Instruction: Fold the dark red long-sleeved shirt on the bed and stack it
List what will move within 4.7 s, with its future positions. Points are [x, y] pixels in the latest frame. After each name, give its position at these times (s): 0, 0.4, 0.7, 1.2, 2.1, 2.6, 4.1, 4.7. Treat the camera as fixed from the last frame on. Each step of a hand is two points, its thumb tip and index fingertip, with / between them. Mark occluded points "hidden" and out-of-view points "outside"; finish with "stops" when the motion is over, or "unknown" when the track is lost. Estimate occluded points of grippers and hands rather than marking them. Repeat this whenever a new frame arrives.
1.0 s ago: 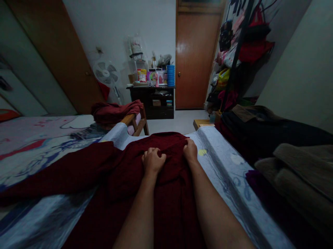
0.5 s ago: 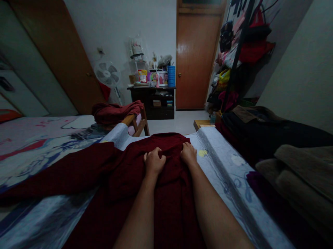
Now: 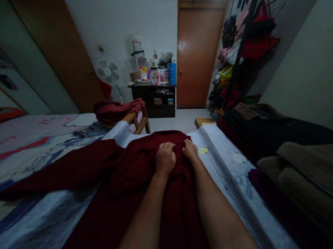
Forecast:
dark red long-sleeved shirt: [148, 175] [149, 175] [149, 175] [149, 174] [150, 174] [150, 174] [149, 178] [146, 184]
left hand: [171, 152]/[176, 147] [187, 166]/[182, 155] [187, 167]/[182, 155] [186, 167]/[182, 155] [187, 167]/[180, 154] [183, 161]/[177, 153] [171, 159]/[170, 151] [135, 171]/[129, 165]
right hand: [184, 148]/[183, 140] [198, 142]/[195, 137] [192, 144]/[190, 140] [188, 144]/[191, 146] [190, 143]/[193, 139] [181, 147]/[182, 141] [177, 153]/[178, 145] [178, 153]/[179, 146]

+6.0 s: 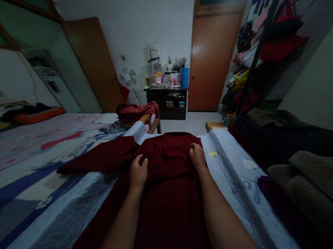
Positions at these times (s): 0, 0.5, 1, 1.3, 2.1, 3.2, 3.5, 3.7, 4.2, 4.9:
left hand: [146, 158]/[146, 156] [147, 151]/[143, 143] [167, 182]/[171, 170] [184, 218]/[191, 199] [188, 247]/[200, 220] unknown

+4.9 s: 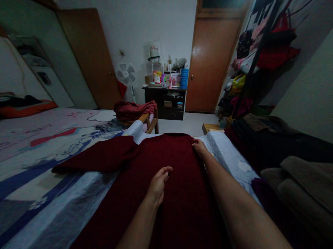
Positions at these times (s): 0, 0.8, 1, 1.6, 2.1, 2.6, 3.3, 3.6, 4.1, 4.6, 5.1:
dark red long-sleeved shirt: [156, 175] [156, 175] [156, 174] [156, 174] [155, 176] [156, 175] [157, 175] [157, 174] [157, 175] [156, 180] [154, 189]
left hand: [170, 173]/[172, 169] [168, 188]/[171, 174] [167, 180]/[173, 172] [170, 175]/[175, 174] [172, 175]/[176, 167] [174, 181]/[180, 176] [173, 183]/[179, 176] [173, 183]/[179, 176] [173, 182]/[179, 173] [173, 180]/[178, 172] [174, 181]/[177, 171]

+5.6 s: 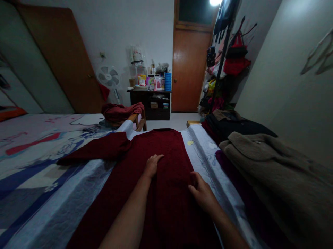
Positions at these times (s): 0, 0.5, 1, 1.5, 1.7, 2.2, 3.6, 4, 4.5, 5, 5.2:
dark red long-sleeved shirt: [148, 170] [148, 175] [150, 174] [150, 177] [149, 176] [150, 177] [150, 184] stops
left hand: [160, 161]/[164, 156] [159, 162]/[164, 157] [159, 162]/[164, 157] [158, 163]/[164, 156] [157, 161]/[163, 155] [166, 164]/[166, 158] [181, 188]/[178, 174] [182, 198]/[179, 180] [187, 216]/[187, 198] [187, 201]/[185, 184] [187, 202]/[185, 184]
right hand: [190, 186]/[189, 174] [198, 197]/[194, 184] [201, 210]/[197, 191] [205, 214]/[200, 198] [204, 215]/[201, 199] [201, 228]/[199, 203] [193, 236]/[187, 212] [195, 230]/[190, 211] [197, 217]/[190, 204] [190, 197]/[185, 183] [192, 206]/[187, 189]

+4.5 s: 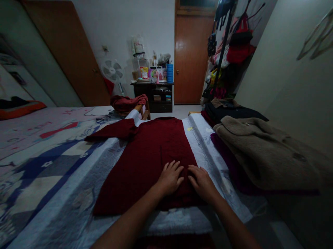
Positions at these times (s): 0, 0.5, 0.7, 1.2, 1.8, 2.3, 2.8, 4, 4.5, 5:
left hand: [183, 177]/[184, 166] [184, 169]/[184, 158] [184, 169]/[183, 158] [185, 176]/[186, 168] [183, 184]/[185, 171] [184, 183]/[183, 169] [183, 183]/[180, 168] [179, 175]/[179, 166] [182, 152]/[183, 146] [182, 142]/[179, 137]
right hand: [191, 176]/[186, 169] [186, 166]/[183, 157] [188, 172]/[184, 161] [187, 185]/[185, 171] [193, 189]/[188, 175] [190, 187]/[187, 173] [190, 183]/[184, 170] [184, 169]/[183, 159] stops

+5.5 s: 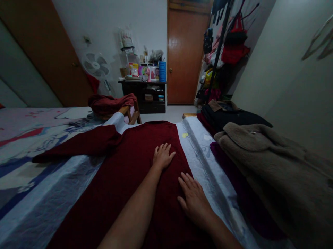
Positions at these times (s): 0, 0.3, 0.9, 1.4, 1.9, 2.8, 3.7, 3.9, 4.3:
right hand: [181, 196]/[178, 179] [179, 156]/[175, 151] [176, 144]/[172, 142] [168, 140]/[170, 135] [167, 134]/[170, 129] [167, 136]/[170, 133] [168, 132]/[172, 129] [170, 129]/[174, 129] [174, 129]/[173, 130]

